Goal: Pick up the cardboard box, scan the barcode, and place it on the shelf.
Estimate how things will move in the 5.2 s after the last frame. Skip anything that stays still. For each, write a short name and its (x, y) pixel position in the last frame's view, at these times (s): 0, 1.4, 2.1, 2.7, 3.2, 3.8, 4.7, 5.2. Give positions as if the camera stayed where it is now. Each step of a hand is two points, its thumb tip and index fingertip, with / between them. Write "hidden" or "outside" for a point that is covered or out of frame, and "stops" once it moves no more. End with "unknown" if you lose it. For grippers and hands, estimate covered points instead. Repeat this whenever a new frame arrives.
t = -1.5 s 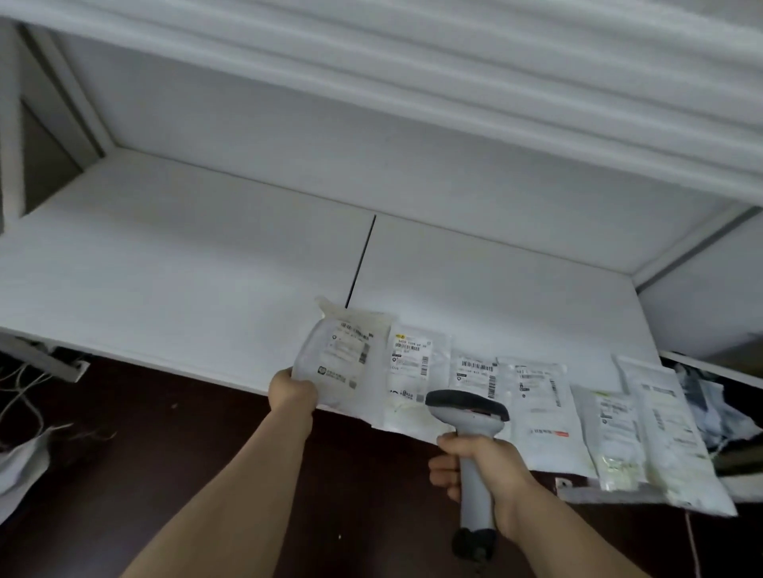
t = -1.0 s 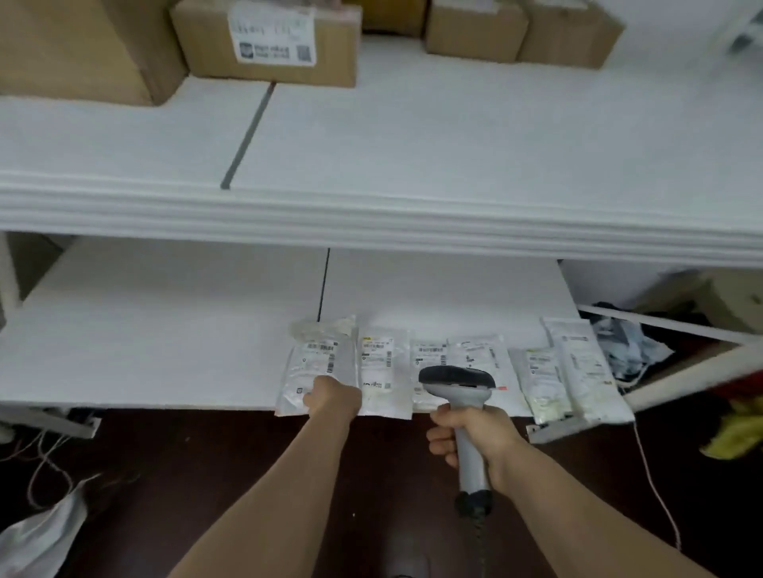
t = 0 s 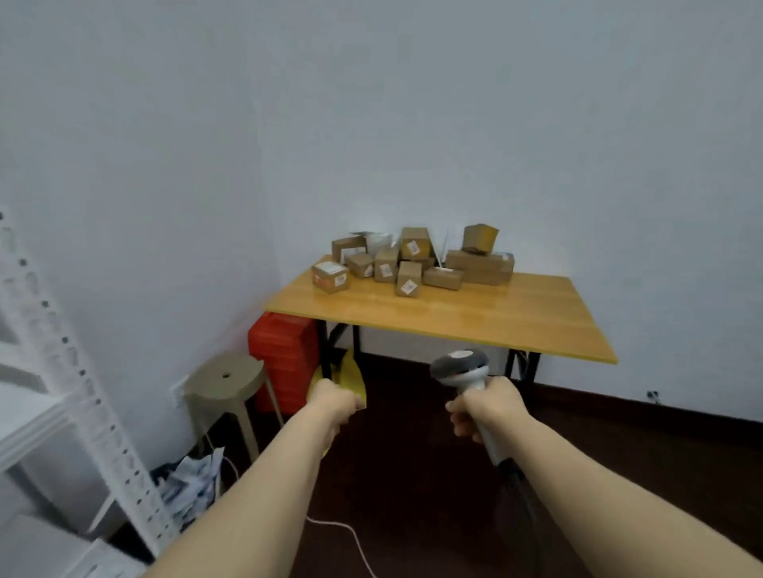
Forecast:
gray and black barcode scanner: (475, 396) (417, 253) (397, 265) (431, 239) (502, 223) (513, 210) (495, 208) (482, 221)
cardboard box with 1006 sticker: (330, 277) (330, 277) (330, 271) (397, 243) (475, 222) (456, 209) (432, 216) (436, 221)
left hand: (361, 406)/(346, 398) (362, 272)/(354, 274) (351, 270)/(319, 269) (422, 250)/(381, 245) (472, 223)/(456, 222) (462, 217)/(455, 208) (436, 224)/(430, 220) (432, 227)/(429, 224)
right hand: (453, 408)/(454, 413) (405, 254)/(407, 253) (386, 268)/(388, 269) (419, 239)/(422, 240) (488, 223)/(488, 222) (496, 213)/(501, 212) (477, 213)/(484, 212) (465, 222)/(470, 219)

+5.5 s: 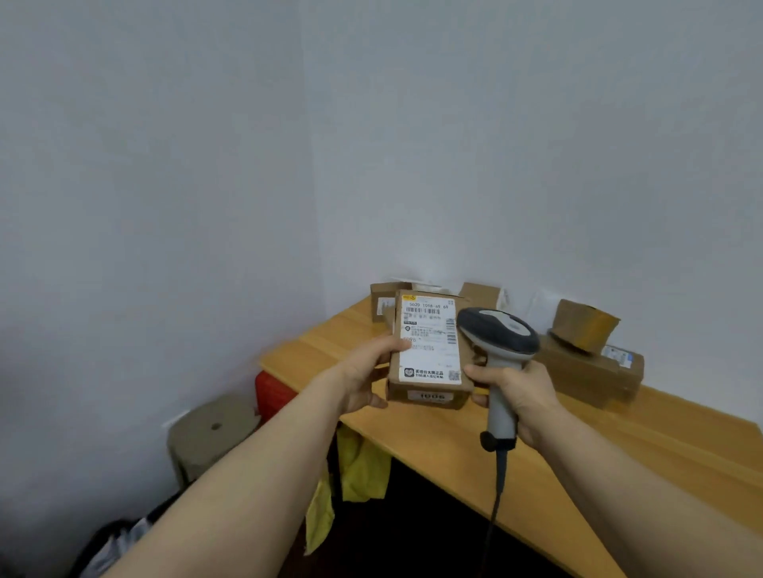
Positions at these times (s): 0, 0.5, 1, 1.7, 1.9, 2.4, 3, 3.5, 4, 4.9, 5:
gray and black barcode scanner: (502, 369) outside hidden hidden hidden hidden hidden hidden hidden outside (508, 556)
cardboard box with 1006 sticker: (428, 348) outside hidden hidden hidden hidden hidden hidden hidden hidden hidden
left hand: (411, 349)/(415, 346) outside unknown
right hand: (462, 370)/(477, 357) outside unknown

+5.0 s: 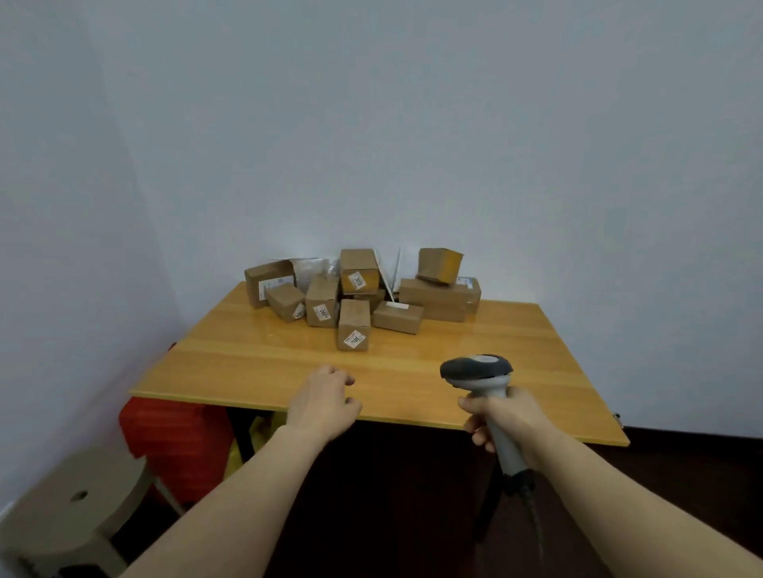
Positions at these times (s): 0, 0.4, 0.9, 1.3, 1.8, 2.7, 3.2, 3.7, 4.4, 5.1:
gray and black barcode scanner: (491, 408) (464, 336) (427, 314) (425, 316) (443, 278) (452, 267) (452, 262) (451, 260) (440, 271) (364, 366)
small cardboard box with tilted number sticker: (354, 324) (354, 324) (356, 315) (360, 326) (407, 289) (372, 276) (371, 275) (369, 275) (379, 279) (300, 401)
left hand: (356, 392)/(353, 372) (365, 340)/(351, 329) (374, 318)/(337, 304) (366, 320)/(346, 322) (404, 296)/(399, 294) (388, 285)/(369, 277) (384, 284)/(367, 276) (383, 285)/(366, 279) (381, 283)/(370, 289) (304, 423)/(292, 418)
right hand: (458, 405)/(466, 416) (442, 336)/(447, 340) (410, 316)/(413, 320) (409, 316)/(412, 321) (424, 277)/(429, 278) (432, 273)/(440, 272) (433, 271)/(442, 268) (432, 270)/(442, 267) (420, 277)/(421, 274) (335, 390)/(332, 382)

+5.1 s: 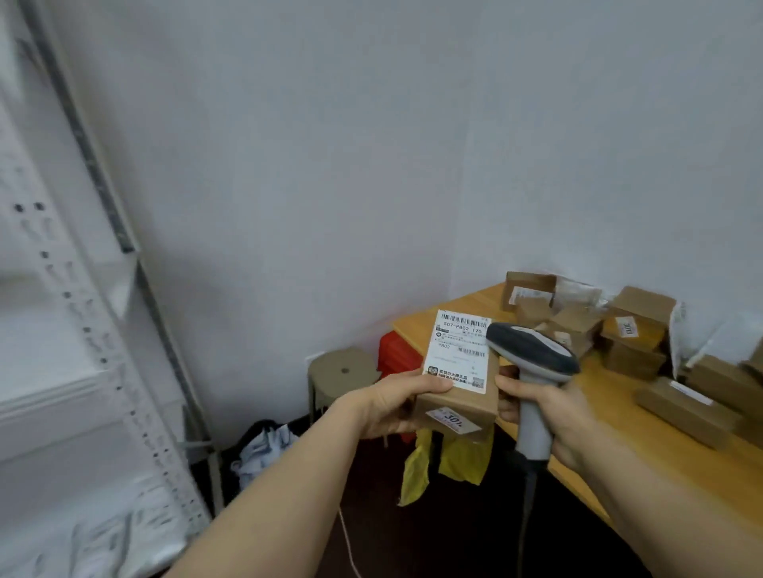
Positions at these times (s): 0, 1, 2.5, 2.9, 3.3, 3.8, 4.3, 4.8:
gray and black barcode scanner: (535, 384) outside outside outside outside outside outside outside
small cardboard box with tilted number sticker: (459, 373) outside outside outside outside outside hidden hidden
left hand: (453, 392)/(451, 386) outside outside outside outside outside (120, 500)/(168, 465) (424, 474)/(447, 455)
right hand: (492, 383)/(498, 379) outside outside outside outside outside outside outside

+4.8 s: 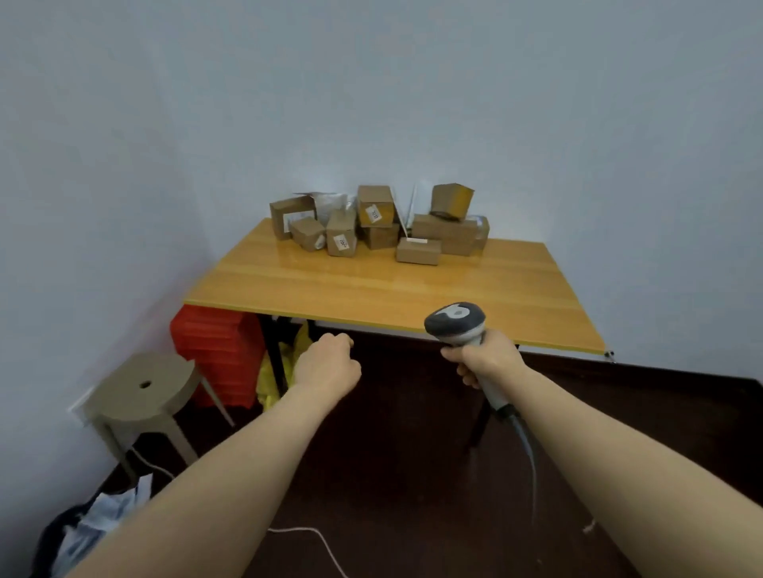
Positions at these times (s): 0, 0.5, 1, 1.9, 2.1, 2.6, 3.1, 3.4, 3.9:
gray and black barcode scanner: (471, 346) (475, 261) (503, 207) (503, 202) (511, 198) (497, 194) (473, 189) (455, 200) (445, 179)
cardboard box with yellow tape and red-marked label: (451, 200) (451, 200) (451, 200) (460, 192) (469, 185) (463, 195) (414, 192) (386, 192) (398, 176)
left hand: (346, 353)/(348, 335) (383, 278)/(383, 270) (441, 212)/(431, 213) (466, 183)/(466, 197) (467, 186)/(468, 191) (459, 207)/(454, 202) (419, 183)/(410, 184) (389, 185)/(381, 183) (394, 188)/(397, 183)
right hand: (443, 351)/(454, 358) (454, 262)/(461, 270) (487, 202)/(490, 208) (489, 198)/(491, 203) (497, 193)/(498, 197) (479, 197)/(489, 191) (462, 198)/(463, 195) (447, 211)/(446, 209) (429, 173)/(430, 178)

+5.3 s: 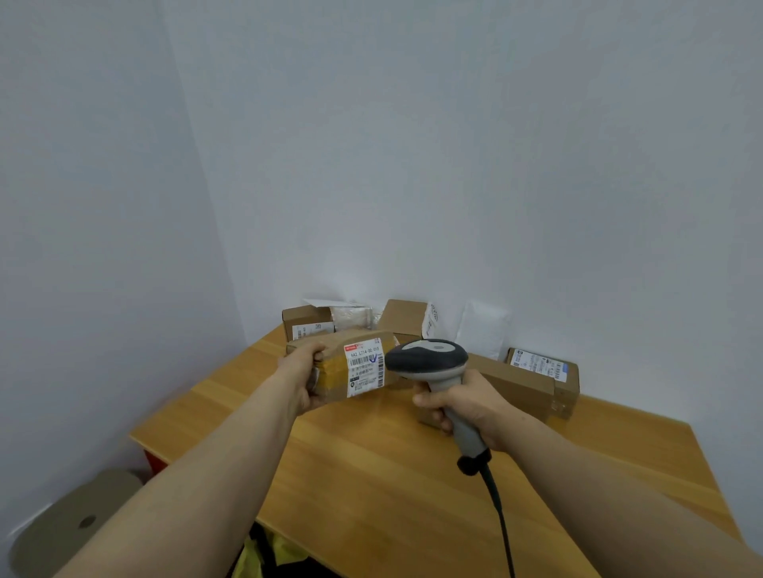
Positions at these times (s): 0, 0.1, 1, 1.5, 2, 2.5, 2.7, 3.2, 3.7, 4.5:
gray and black barcode scanner: (446, 391) (445, 393) (441, 392) (422, 417) outside hidden hidden hidden hidden hidden
cardboard box with yellow tape and red-marked label: (346, 365) (342, 364) (329, 372) (337, 431) outside hidden hidden hidden hidden hidden
left hand: (333, 346)/(326, 356) (328, 345)/(319, 356) (312, 354)/(314, 366) (312, 406)/(317, 427) (110, 577)/outside unknown
right hand: (413, 404)/(420, 401) (414, 409)/(424, 402) (406, 403)/(416, 398) (382, 406)/(398, 408) outside/(263, 565) unknown

